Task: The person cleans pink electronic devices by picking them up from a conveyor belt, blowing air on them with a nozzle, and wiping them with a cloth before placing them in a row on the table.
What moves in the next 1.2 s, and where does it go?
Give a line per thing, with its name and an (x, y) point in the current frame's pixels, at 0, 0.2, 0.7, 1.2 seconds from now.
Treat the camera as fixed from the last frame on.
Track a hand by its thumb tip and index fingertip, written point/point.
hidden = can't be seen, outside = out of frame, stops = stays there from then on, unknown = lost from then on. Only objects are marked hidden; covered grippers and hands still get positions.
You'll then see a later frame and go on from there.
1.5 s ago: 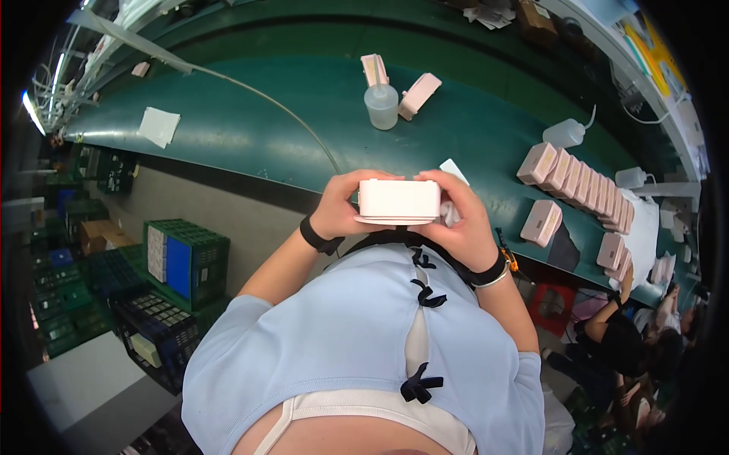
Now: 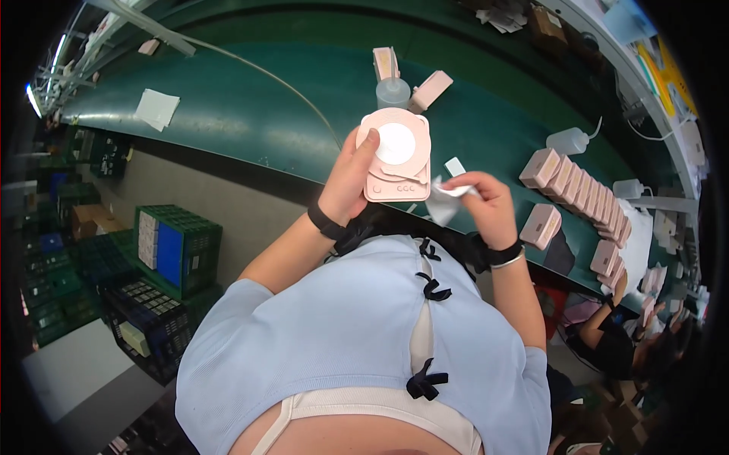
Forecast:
pink electronic device: (396, 156) (393, 155) (408, 168) (454, 180)
white wiping cloth: (444, 201) (484, 238) (475, 271) (501, 244)
left hand: (367, 128)/(385, 124) (369, 127)/(389, 127) (392, 147)/(410, 152) (440, 159)/(455, 167)
right hand: (466, 199)/(452, 185) (488, 221)/(480, 219) (481, 251)/(474, 253) (508, 236)/(507, 229)

